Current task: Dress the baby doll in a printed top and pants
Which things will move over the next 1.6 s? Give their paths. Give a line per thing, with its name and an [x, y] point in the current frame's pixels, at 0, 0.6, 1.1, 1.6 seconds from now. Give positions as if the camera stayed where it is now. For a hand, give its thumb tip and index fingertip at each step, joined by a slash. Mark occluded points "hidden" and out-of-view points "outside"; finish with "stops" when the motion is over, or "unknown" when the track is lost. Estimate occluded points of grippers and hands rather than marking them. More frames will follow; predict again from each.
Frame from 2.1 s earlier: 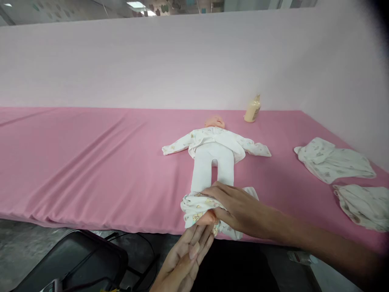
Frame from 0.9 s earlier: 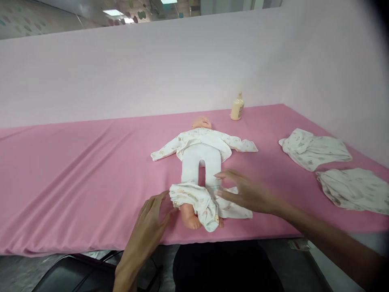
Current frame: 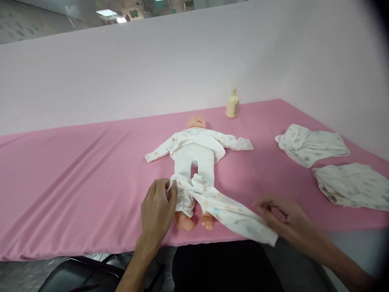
white printed baby pants: [216, 204] [219, 214] [213, 208] [203, 196]
left hand: [173, 186]/[171, 188] [188, 189]/[187, 191] [177, 185]/[180, 183] [176, 152]/[184, 159]
right hand: [260, 206]/[258, 209] [209, 187]/[190, 181] [196, 183]/[195, 178] [183, 155]/[179, 157]

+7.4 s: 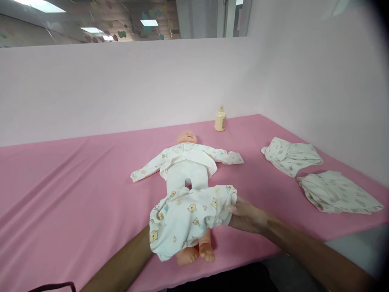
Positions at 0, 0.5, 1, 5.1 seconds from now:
white printed baby pants: [190, 215] [184, 219] [187, 213] [231, 266]
right hand: [229, 211]/[212, 206] [207, 206]/[193, 217] [216, 194]/[212, 191] [247, 277]/[238, 241]

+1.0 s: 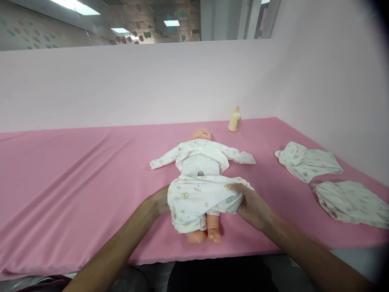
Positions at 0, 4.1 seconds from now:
white printed baby pants: [201, 198] [237, 247]
left hand: [194, 194]/[189, 195] [232, 203]/[206, 172]
right hand: [229, 185]/[224, 182] [253, 255]/[245, 229]

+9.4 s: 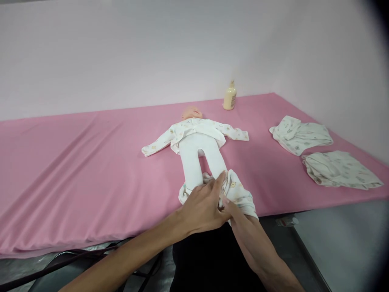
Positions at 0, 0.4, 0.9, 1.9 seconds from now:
white printed baby pants: [234, 193] [229, 189] [224, 185] [213, 182]
left hand: [228, 209]/[227, 172] [222, 195]/[230, 177] [216, 192]/[227, 173] [211, 181]/[218, 165]

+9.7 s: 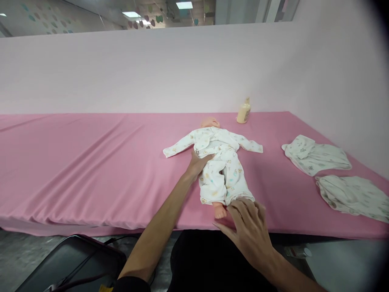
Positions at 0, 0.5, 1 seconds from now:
right hand: [221, 220]/[227, 211] [253, 181]/[251, 180] [217, 147]/[215, 148]

